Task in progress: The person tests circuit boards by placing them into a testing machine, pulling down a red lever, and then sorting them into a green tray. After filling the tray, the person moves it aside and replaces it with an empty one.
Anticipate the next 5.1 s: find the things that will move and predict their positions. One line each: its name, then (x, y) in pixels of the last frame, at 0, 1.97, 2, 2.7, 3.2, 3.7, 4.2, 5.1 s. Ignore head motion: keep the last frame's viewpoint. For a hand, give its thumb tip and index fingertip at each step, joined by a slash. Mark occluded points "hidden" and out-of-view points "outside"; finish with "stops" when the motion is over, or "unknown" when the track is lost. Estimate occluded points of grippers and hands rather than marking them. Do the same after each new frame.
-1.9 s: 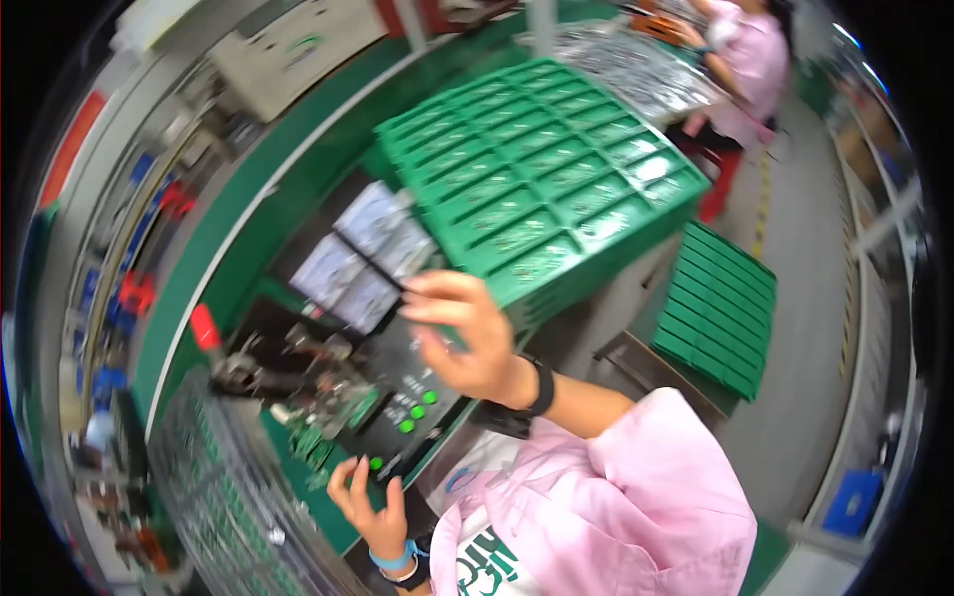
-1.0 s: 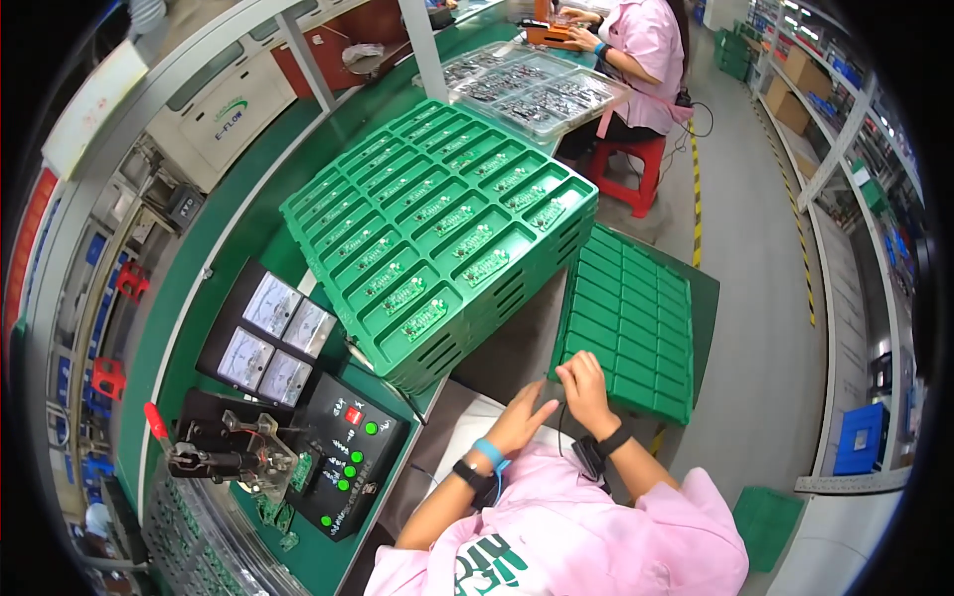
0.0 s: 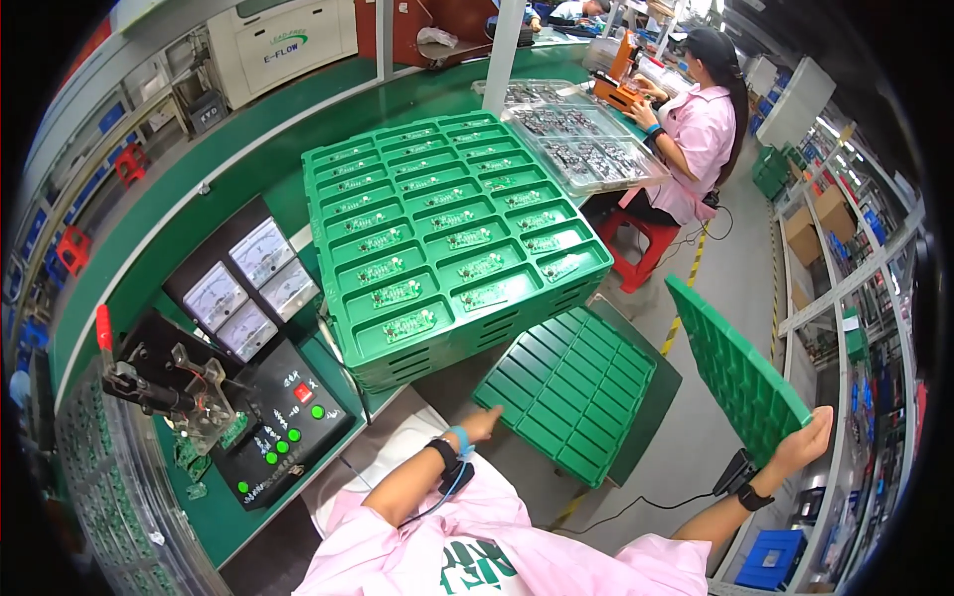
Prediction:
green compartment tray: (733, 372) (446, 199) stops
red-handled lever: (104, 328) (104, 328) (104, 328) (104, 328) (104, 328) (104, 328) (104, 328) (175, 426)
small green circuit board: (232, 432) (234, 423) (234, 423) (398, 311) (392, 323) stops
left hand: (499, 404)/(492, 408) (215, 491)/(204, 477) (212, 490)/(202, 477) (237, 482)/(234, 468) (269, 457)/(253, 426) (295, 462)/(252, 424) (319, 463)/(258, 419) (228, 437)/(188, 419)
right hand: (823, 409)/(808, 419) (270, 417)/(259, 401) (266, 418)/(255, 401) (420, 313)/(424, 302) (411, 324)/(412, 318) (415, 330)/(412, 320) (421, 332)/(416, 315) (426, 327)/(424, 308)

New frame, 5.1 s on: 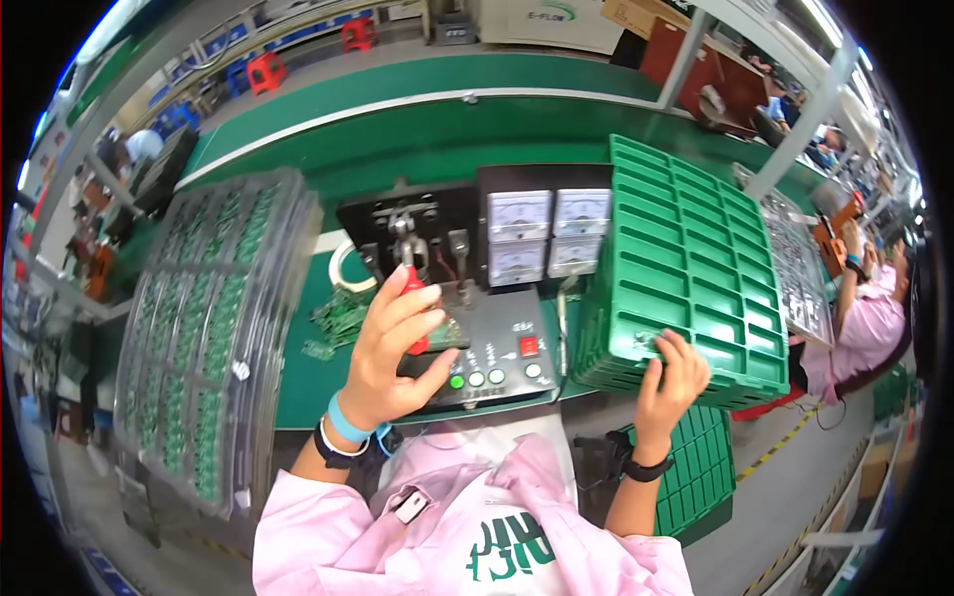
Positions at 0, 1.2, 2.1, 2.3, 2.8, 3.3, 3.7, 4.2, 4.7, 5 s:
red-handled lever: (413, 308) (394, 160) (394, 160) (394, 160) (394, 160) (394, 160) (394, 160) (394, 160) (394, 160) (419, 213)
small green circuit board: (447, 337) (447, 337) (428, 339) (430, 339) (667, 307) (659, 309) stops
small green circuit board: hidden hidden (322, 358) (312, 372) (343, 369) (380, 364) (415, 360) (423, 350) (431, 340) (436, 334)
left hand: (440, 346)/(433, 311) (401, 392)/(402, 329) (315, 371)/(316, 357) (310, 375)/(312, 360) (411, 371)/(425, 353) (418, 363)/(435, 345) (396, 378)/(409, 366) (428, 364)/(438, 345) (463, 396)/(453, 350) (433, 417)/(423, 377)
right hand: (651, 360)/(659, 344) (461, 393)/(456, 348) (444, 341)/(450, 322) (446, 333)/(458, 314) (676, 307)/(686, 299) (675, 305)/(682, 303) (675, 306)/(681, 305) (670, 309)/(677, 308) (467, 297)/(478, 247) (410, 276)/(400, 214)

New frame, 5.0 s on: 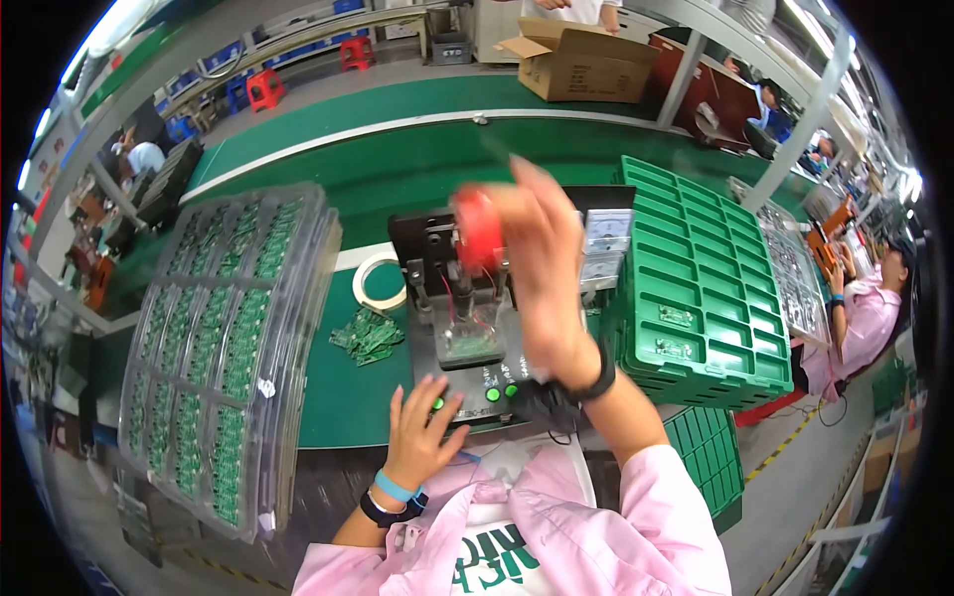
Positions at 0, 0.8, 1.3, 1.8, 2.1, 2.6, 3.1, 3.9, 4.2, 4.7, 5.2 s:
red-handled lever: (477, 228) (455, 332) (459, 332) (444, 174) (444, 174) (444, 174) (444, 174) (444, 174) (444, 174) (444, 174) (451, 162)
small green circuit board: (471, 347) (471, 347) (471, 347) (471, 347) (465, 347) (543, 361) (673, 283) stops
small green circuit board: hidden hidden hidden hidden (347, 343) (393, 348) (455, 353) (472, 346) stops
left hand: (463, 430)/(454, 392) (434, 403)/(421, 347) (440, 407)/(424, 354) (355, 362)/(348, 340) (339, 355)/(341, 340) (464, 381)/(476, 354) (485, 406)/(484, 373) (439, 397)/(413, 355) (428, 412)/(415, 372) (433, 401)/(430, 350) (433, 398)/(425, 360)
right hand: (478, 288)/(459, 228) (507, 427)/(503, 399) (462, 343)/(473, 279) (517, 321)/(516, 307) (485, 351)/(488, 330) (551, 372)/(562, 359) (680, 307)/(686, 290) (639, 344)/(641, 330) (516, 432)/(506, 410) (512, 428)/(506, 404) (466, 166)/(487, 110)

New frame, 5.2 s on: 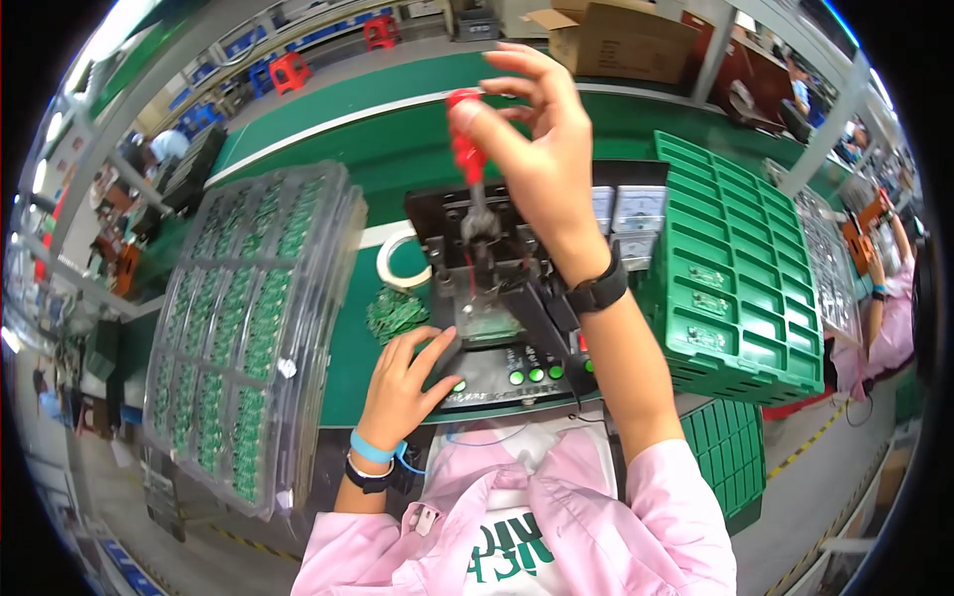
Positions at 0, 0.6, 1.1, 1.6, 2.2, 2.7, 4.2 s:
red-handled lever: (467, 136) (460, 149) (460, 149) (460, 149) (455, 135) (468, 311) (468, 311)
small green circuit board: (489, 326) (492, 328) (595, 322) (702, 247) stops
small green circuit board: hidden hidden (364, 322) (491, 328) stops
left hand: (455, 378)/(448, 340) (383, 330)/(376, 314) (365, 334)/(356, 324) (481, 366)/(498, 339) (508, 403)/(508, 376) (452, 374)/(439, 382) (423, 444)/(410, 441)
right hand: (480, 139)/(499, 80) (511, 337)/(517, 320) (615, 320)/(627, 310) (719, 220)/(725, 217) (506, 262)/(486, 179) (534, 415)/(540, 391) (560, 378)/(569, 372)

